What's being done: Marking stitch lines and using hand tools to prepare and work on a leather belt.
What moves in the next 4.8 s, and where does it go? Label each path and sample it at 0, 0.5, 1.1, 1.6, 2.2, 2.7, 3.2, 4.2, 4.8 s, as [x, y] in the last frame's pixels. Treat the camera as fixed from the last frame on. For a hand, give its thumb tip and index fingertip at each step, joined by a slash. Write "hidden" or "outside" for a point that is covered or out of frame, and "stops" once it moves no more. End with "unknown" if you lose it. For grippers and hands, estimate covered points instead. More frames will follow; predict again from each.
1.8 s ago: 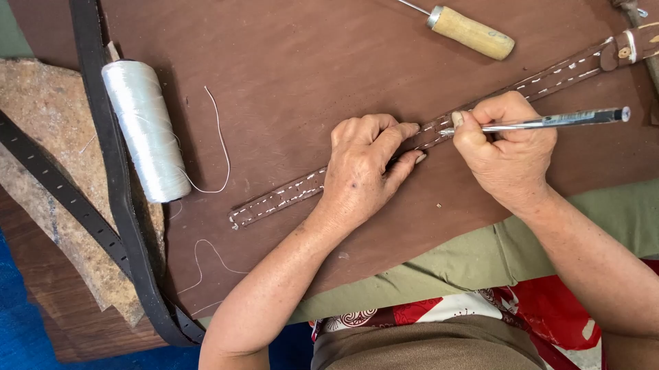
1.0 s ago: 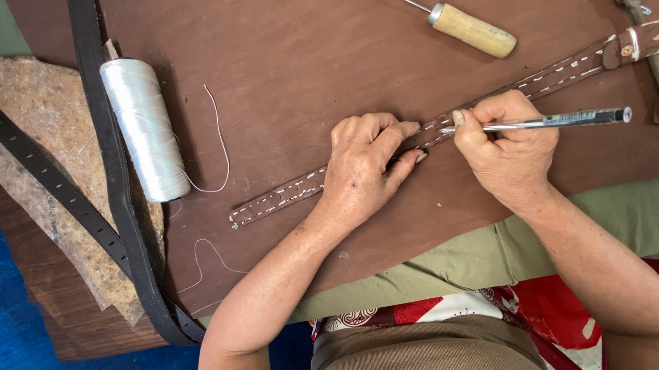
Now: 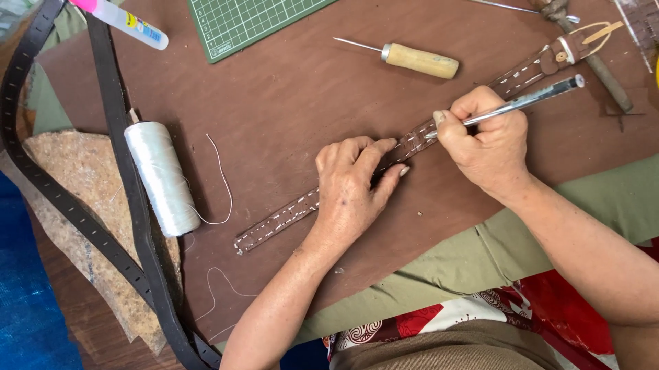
clear ballpoint pen with black end: [506, 108] [503, 115] [501, 120] [500, 121] [502, 120] stops
left hand: [400, 170]/[392, 145] [419, 154]/[413, 134] stops
right hand: [442, 111]/[454, 121] [441, 114]/[454, 125] [438, 117]/[453, 134] [439, 117]/[453, 134] [439, 117]/[455, 134] stops

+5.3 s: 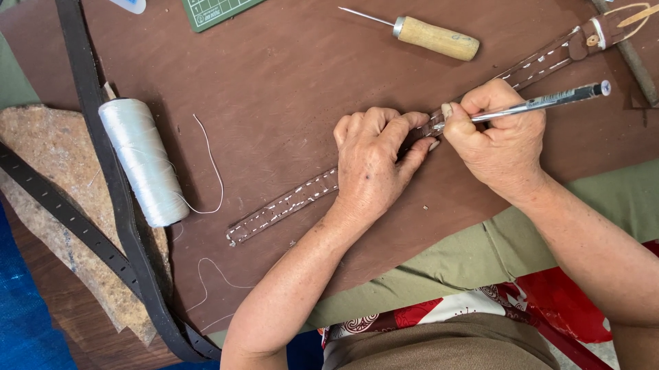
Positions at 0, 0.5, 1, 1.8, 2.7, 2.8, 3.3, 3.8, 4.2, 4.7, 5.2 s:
clear ballpoint pen with black end: [522, 107] [582, 79] [550, 87] [539, 96] [543, 97] [539, 98] [546, 95] [543, 97] [544, 97] [547, 98] [541, 100]
left hand: [429, 139]/[423, 117] [429, 139]/[421, 119] [427, 139]/[427, 115] [441, 134]/[432, 113] stops
right hand: [452, 104]/[468, 124] [505, 69]/[520, 90] [477, 88]/[495, 109] [471, 91]/[489, 112] [474, 90]/[490, 112] [472, 90]/[488, 112] [475, 89]/[492, 111] [476, 91]/[491, 113] [476, 92]/[490, 114] [475, 90]/[494, 110] [472, 92]/[488, 114]

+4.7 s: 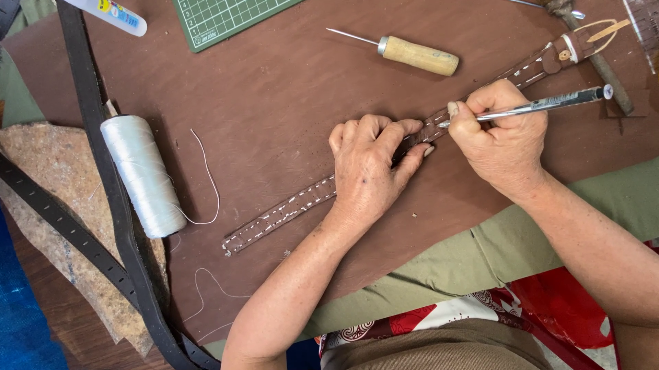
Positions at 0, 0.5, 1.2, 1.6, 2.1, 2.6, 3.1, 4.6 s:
clear ballpoint pen with black end: [525, 109] [520, 111] [523, 110] [522, 109] [520, 110] [575, 86] [552, 92] [544, 99]
left hand: [427, 145]/[417, 125] [427, 146]/[417, 124] [427, 146]/[416, 124] [427, 146]/[416, 124] [427, 146]/[416, 124] [426, 144]/[417, 125] [453, 135]/[449, 111] [453, 131]/[438, 112]
right hand: [458, 102]/[476, 120] [456, 104]/[471, 124] [459, 106]/[473, 125] [458, 104]/[471, 123] [455, 103]/[469, 124] [495, 80]/[516, 96] [483, 89]/[502, 106] [477, 92]/[493, 112]

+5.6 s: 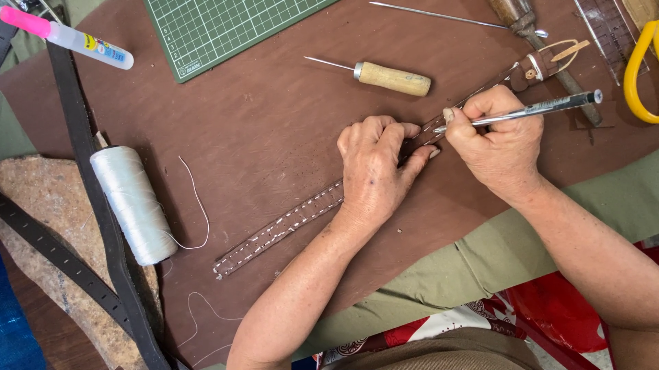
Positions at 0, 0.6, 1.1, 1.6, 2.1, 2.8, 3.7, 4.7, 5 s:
clear ballpoint pen with black end: [518, 113] [514, 114] [518, 114] [518, 115] [519, 115] [519, 115] [517, 115] [533, 106] [551, 97]
right hand: [452, 108]/[471, 125] [453, 108]/[468, 126] [453, 108]/[470, 125] [455, 108]/[470, 125] [454, 108]/[471, 125] [454, 110]/[471, 127] [454, 112]/[472, 127] [462, 100]/[481, 119] [479, 94]/[499, 112]

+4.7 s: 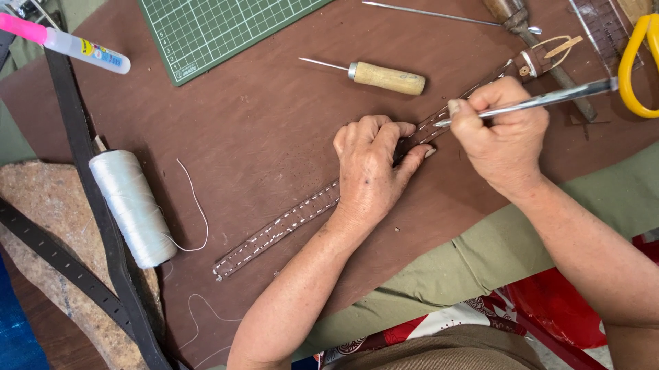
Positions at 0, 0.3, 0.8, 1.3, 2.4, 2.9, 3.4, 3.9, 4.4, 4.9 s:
clear ballpoint pen with black end: [526, 104] [543, 95] [509, 113] [505, 113] [533, 97] stops
left hand: [428, 149]/[410, 131] [429, 149]/[411, 132] [422, 150]/[413, 129] [421, 149]/[411, 128] [427, 146]/[420, 120] stops
right hand: [456, 99]/[475, 118] [473, 93]/[492, 110] [447, 106]/[460, 116] [443, 103]/[457, 113] [467, 96]/[485, 113] stops

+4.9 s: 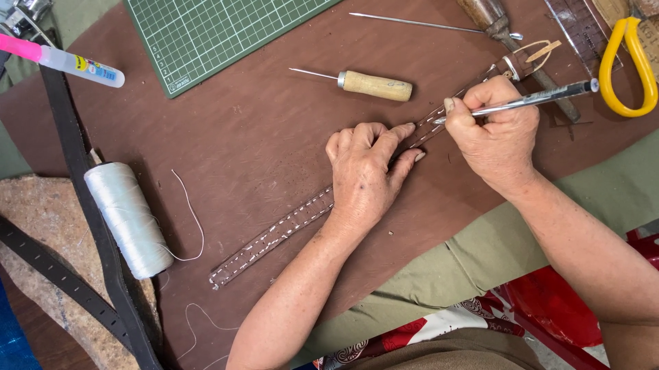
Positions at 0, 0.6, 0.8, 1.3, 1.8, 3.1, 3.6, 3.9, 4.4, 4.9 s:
clear ballpoint pen with black end: [517, 103] [515, 103] [514, 104] [512, 105] [514, 104] [517, 104] [516, 103] [517, 104] [516, 102] [570, 89]
right hand: [451, 100]/[472, 115] [453, 103]/[472, 118] [452, 102]/[472, 117] [451, 103]/[469, 117] [453, 102]/[472, 117] [453, 99]/[473, 116] [454, 101]/[474, 118] [454, 100]/[473, 117] [451, 100]/[472, 116] [497, 81]/[514, 98]

